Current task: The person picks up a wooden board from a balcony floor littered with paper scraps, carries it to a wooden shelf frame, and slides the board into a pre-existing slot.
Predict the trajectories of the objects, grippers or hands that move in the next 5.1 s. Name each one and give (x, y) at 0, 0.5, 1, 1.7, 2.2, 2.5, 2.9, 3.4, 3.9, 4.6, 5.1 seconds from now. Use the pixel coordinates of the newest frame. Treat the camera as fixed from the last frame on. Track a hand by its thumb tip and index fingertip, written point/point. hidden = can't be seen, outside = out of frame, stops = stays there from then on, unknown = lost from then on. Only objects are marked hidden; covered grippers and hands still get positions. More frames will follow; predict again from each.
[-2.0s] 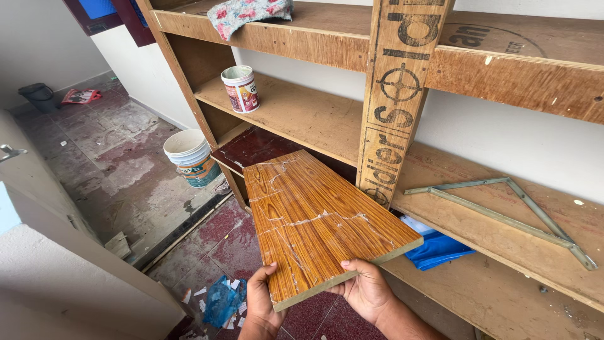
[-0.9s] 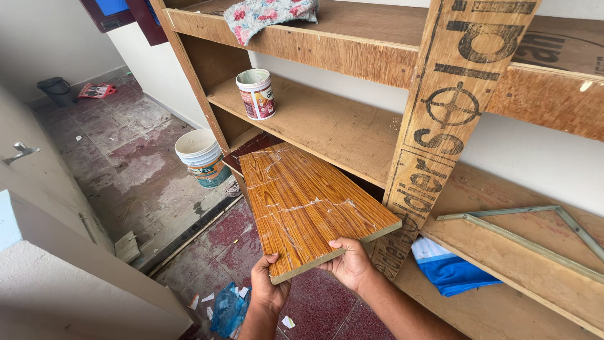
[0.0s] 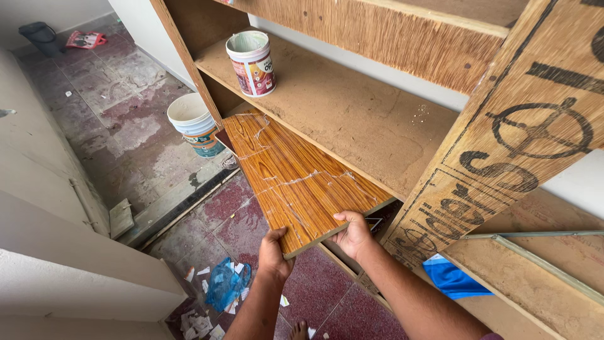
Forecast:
orange wood-grain board with cracked laminate: (291, 175) (285, 181) (267, 187) (266, 174) (287, 171) (289, 174) (288, 180) (304, 182) (429, 172) stops
left hand: (282, 228)/(286, 220) (293, 236)/(296, 236) (297, 240)/(307, 249) (300, 219)/(317, 233) (322, 249)/(326, 229) (320, 265)/(325, 232) (332, 268)/(337, 234) (342, 274)/(349, 238) (372, 273)/(390, 271) (443, 286)/(445, 284) (513, 313)/(540, 307)
right hand: (338, 213)/(330, 210) (332, 224)/(332, 227) (323, 236)/(326, 241) (333, 251)/(355, 242) (354, 262)/(358, 241) (364, 255)/(356, 237) (371, 255)/(365, 237) (365, 290)/(376, 259) (428, 311)/(437, 314) (498, 334)/outside outside

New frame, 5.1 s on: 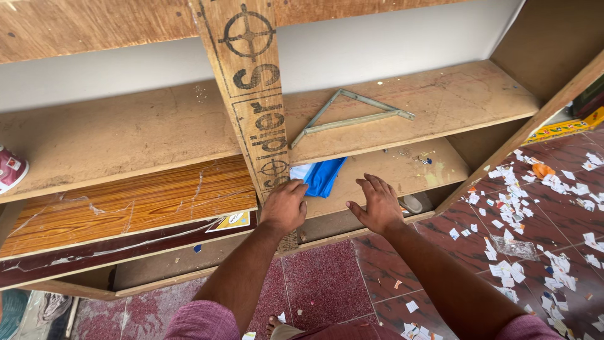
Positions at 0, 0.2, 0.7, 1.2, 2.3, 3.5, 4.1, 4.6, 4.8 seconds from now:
left hand: (302, 203)/(305, 185) (315, 199)/(317, 162) (356, 198)/(355, 153) (388, 211)/(393, 167) (473, 220)/(505, 184) outside outside outside outside
right hand: (350, 203)/(360, 179) (362, 208)/(374, 181) (393, 220)/(410, 188) (432, 255)/(452, 224) (505, 294)/(548, 274) outside outside outside outside

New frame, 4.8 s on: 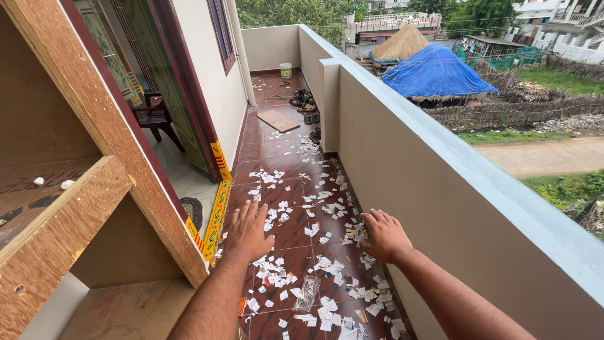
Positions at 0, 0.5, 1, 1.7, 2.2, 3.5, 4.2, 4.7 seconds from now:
left hand: (271, 237)/(263, 203) (284, 212)/(278, 183) (282, 189)/(275, 166) (276, 157)/(268, 137) (278, 141)/(272, 123) (269, 108)/(264, 91) (270, 98)/(266, 83) (264, 95)/(261, 81)
right hand: (361, 245)/(365, 214) (356, 213)/(359, 186) (343, 186)/(346, 164) (319, 160)/(320, 143) (314, 145)/(316, 131) (304, 107)/(308, 92) (299, 95)/(303, 82) (295, 93)/(300, 81)

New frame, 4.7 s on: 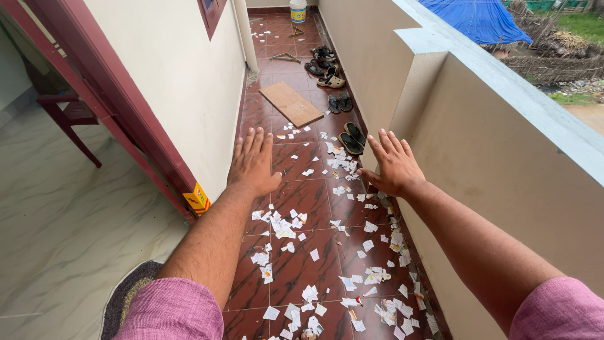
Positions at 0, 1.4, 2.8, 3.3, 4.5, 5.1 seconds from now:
left hand: (276, 175)/(267, 132) (292, 107)/(287, 75) (295, 67)/(294, 47) (302, 58)/(300, 40) (304, 51)/(299, 40) (303, 51)/(297, 43)
right hand: (359, 173)/(372, 136) (349, 109)/(357, 82) (340, 75)/(345, 56) (342, 61)/(344, 44) (335, 52)/(337, 42) (331, 53)/(334, 46)

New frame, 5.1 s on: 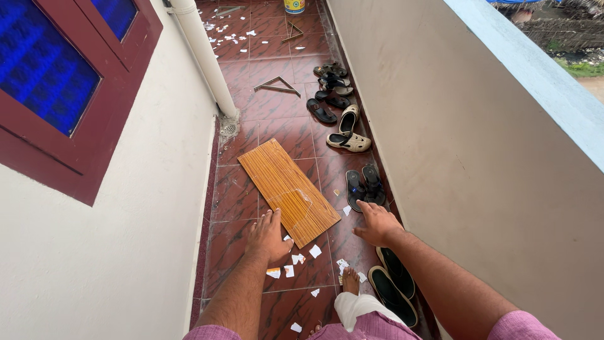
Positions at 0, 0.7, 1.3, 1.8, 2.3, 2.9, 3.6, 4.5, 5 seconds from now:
left hand: (290, 242)/(276, 209) (305, 213)/(286, 195) (296, 211)/(278, 200) (304, 218)/(286, 214) (313, 242)/(295, 241) (319, 261)/(304, 264) (317, 252)/(304, 255) (314, 253)/(306, 257) (315, 256)/(306, 260)
right hand: (356, 232)/(360, 200) (354, 201)/(354, 179) (349, 196)/(348, 177) (351, 204)/(350, 188) (357, 228)/(355, 213) (359, 233)/(359, 224) (359, 232)/(359, 224) (356, 236)/(357, 230) (354, 239)/(354, 233)

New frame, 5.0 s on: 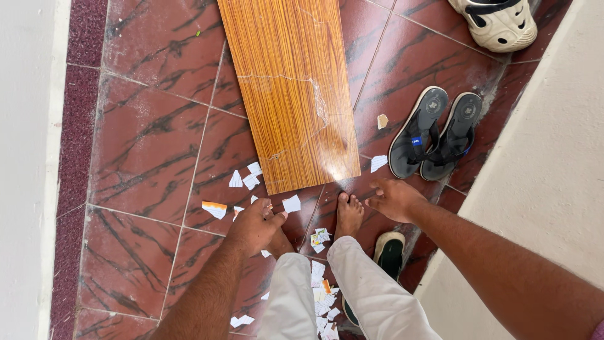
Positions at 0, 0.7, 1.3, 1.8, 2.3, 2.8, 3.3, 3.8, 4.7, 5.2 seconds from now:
orange wood-grain board with peeling film: (288, 68) (288, 68) (284, 83) (284, 83) (280, 67) (289, 43) hidden hidden hidden hidden
left hand: (283, 216)/(267, 203) (284, 193)/(268, 185) (290, 177)/(261, 176) (279, 161)/(273, 168) (269, 166)/(270, 181) (260, 189)/(262, 202) (242, 208)/(249, 226) (232, 219)/(242, 240) (179, 240)/(192, 281) (122, 262)/outside
right hand: (369, 203)/(374, 185) (355, 179)/(362, 163) (338, 177)/(358, 154) (346, 158)/(354, 150) (353, 147)/(357, 156) (370, 159)/(371, 181) (387, 177)/(387, 204) (411, 183)/(408, 217) (469, 191)/(465, 243) (571, 163)/(538, 205)

